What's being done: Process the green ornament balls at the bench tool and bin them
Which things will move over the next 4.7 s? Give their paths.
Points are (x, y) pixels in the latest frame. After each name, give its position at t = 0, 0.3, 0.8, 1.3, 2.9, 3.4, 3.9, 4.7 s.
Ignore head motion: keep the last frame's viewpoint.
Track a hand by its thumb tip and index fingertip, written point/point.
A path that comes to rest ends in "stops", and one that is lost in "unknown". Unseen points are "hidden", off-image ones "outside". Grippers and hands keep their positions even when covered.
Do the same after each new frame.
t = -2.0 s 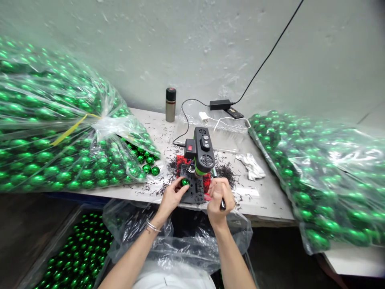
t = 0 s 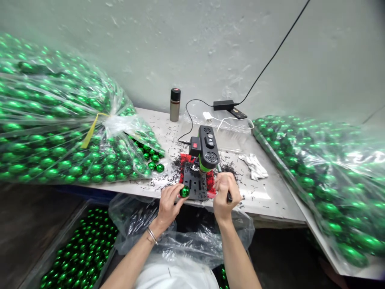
green ornament ball: (160, 168) (160, 168) (160, 168) (164, 165) (142, 173) (144, 173) (146, 174) (153, 178)
left hand: (185, 195)/(185, 185) (181, 199)/(180, 191) (172, 185)/(173, 179) (167, 168)/(166, 160) (139, 180)/(141, 165) (129, 180)/(128, 173) (133, 183)/(136, 178) (142, 183)/(145, 179)

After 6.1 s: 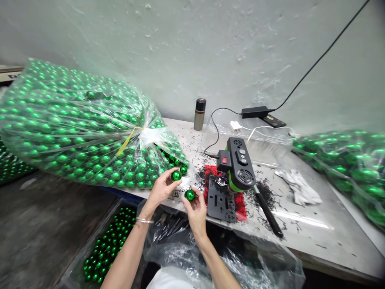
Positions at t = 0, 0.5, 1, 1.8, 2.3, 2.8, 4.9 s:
green ornament ball: (190, 195) (188, 196) (187, 200) (191, 220) hidden hidden hidden
green ornament ball: (176, 175) (178, 192) (176, 197) (179, 216) (179, 210) (186, 205) (224, 198)
left hand: (180, 180)/(180, 169) (179, 199)/(181, 183) (178, 204)/(179, 185) (179, 219)/(182, 204) (176, 210)/(183, 200) (186, 203)/(189, 199) (227, 203)/(225, 193)
right hand: (183, 197)/(190, 189) (182, 199)/(187, 189) (181, 203)/(186, 192) (187, 226)/(192, 208) unknown

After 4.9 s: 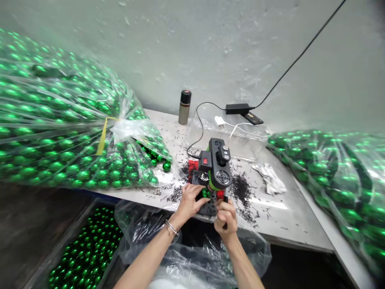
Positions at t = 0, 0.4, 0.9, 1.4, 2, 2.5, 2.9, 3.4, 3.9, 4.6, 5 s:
green ornament ball: (206, 193) (201, 211) hidden hidden hidden hidden hidden hidden hidden hidden hidden
green ornament ball: (167, 167) (167, 167) (169, 165) (189, 185) (203, 191) (205, 193) (205, 193) (206, 193) (198, 213) hidden hidden
green ornament ball: hidden hidden hidden hidden hidden hidden hidden hidden hidden (172, 166) (194, 189)
black drill press lever: hidden (247, 218) (241, 220) (240, 219) (240, 222) (238, 223) (229, 220) (224, 217) (247, 217) (241, 218) (240, 219)
left hand: (209, 197)/(207, 188) (206, 217)/(200, 196) (172, 167)/(170, 163) (191, 184)/(188, 179) (203, 194)/(202, 186) (206, 196)/(205, 188) (206, 196)/(204, 188) (207, 196)/(205, 188) (197, 211)/(194, 196) (176, 167)/(173, 163) (198, 190)/(194, 185)

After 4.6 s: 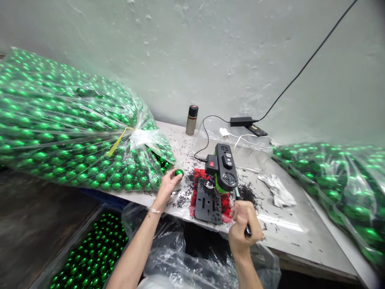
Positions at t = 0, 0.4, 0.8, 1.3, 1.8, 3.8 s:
green ornament ball: (179, 173) (200, 196) (207, 199) (210, 201) (210, 202) hidden
black drill press lever: (245, 224) (244, 225) (242, 226) (241, 228) (233, 227) (243, 225)
left hand: (183, 173)/(180, 171) (203, 197)/(199, 192) (208, 202)/(207, 194) (211, 205)/(210, 196) (212, 205)/(210, 197) unknown
right hand: (241, 209)/(234, 222) (238, 210)/(233, 223) (237, 211)/(231, 223) (234, 217)/(228, 226) (231, 223)/(223, 225) (238, 210)/(232, 223)

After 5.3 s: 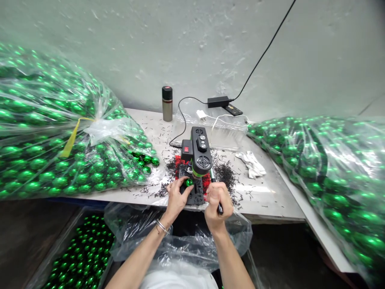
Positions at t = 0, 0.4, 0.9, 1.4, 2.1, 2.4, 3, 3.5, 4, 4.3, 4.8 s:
green ornament ball: (189, 183) (190, 185) (192, 185) (193, 185) (186, 221) hidden hidden hidden hidden hidden hidden
green ornament ball: hidden hidden hidden hidden (154, 162) (161, 167) (180, 179) (191, 185) (192, 185) (193, 185) (189, 195)
left hand: (190, 186)/(188, 179) (193, 188)/(192, 181) (195, 188)/(193, 180) (195, 189)/(193, 181) (176, 193)/(171, 177) (160, 159)/(160, 159) (181, 178)/(179, 174) (191, 187)/(190, 179) (194, 188)/(193, 180) (193, 188)/(192, 180) (193, 201)/(190, 186)
right hand: (213, 191)/(208, 203) (213, 191)/(207, 202) (211, 196)/(206, 205) (209, 202)/(202, 205) (216, 189)/(209, 201) (215, 190)/(208, 201) (214, 191)/(207, 202) (212, 193)/(207, 202) (209, 201)/(202, 204) (209, 201)/(202, 204) (217, 186)/(209, 195)

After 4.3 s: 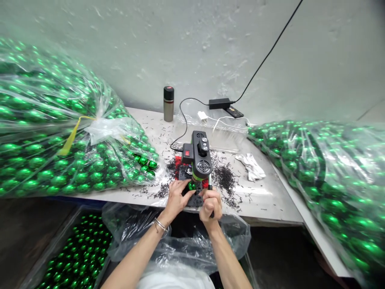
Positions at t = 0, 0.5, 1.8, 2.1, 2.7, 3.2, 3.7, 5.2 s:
green ornament ball: (192, 186) (189, 197) hidden hidden hidden hidden hidden hidden
green ornament ball: hidden hidden (184, 184) (190, 185) (192, 186) (192, 187) (191, 189) hidden
black drill press lever: (211, 206) (225, 201) (221, 205) (221, 206) (217, 207) (211, 206) (227, 199) (218, 206)
left hand: (193, 189)/(192, 181) (193, 203)/(190, 187) (187, 188)/(187, 180) (192, 189)/(193, 181) (193, 190)/(193, 182) (193, 190)/(193, 182) (193, 196)/(193, 185) (189, 185)/(188, 177)
right hand: (209, 203)/(202, 207) (218, 189)/(210, 198) (216, 192)/(209, 204) (214, 193)/(208, 204) (212, 197)/(207, 206) (209, 204)/(202, 207) (218, 189)/(212, 200) (213, 195)/(207, 206)

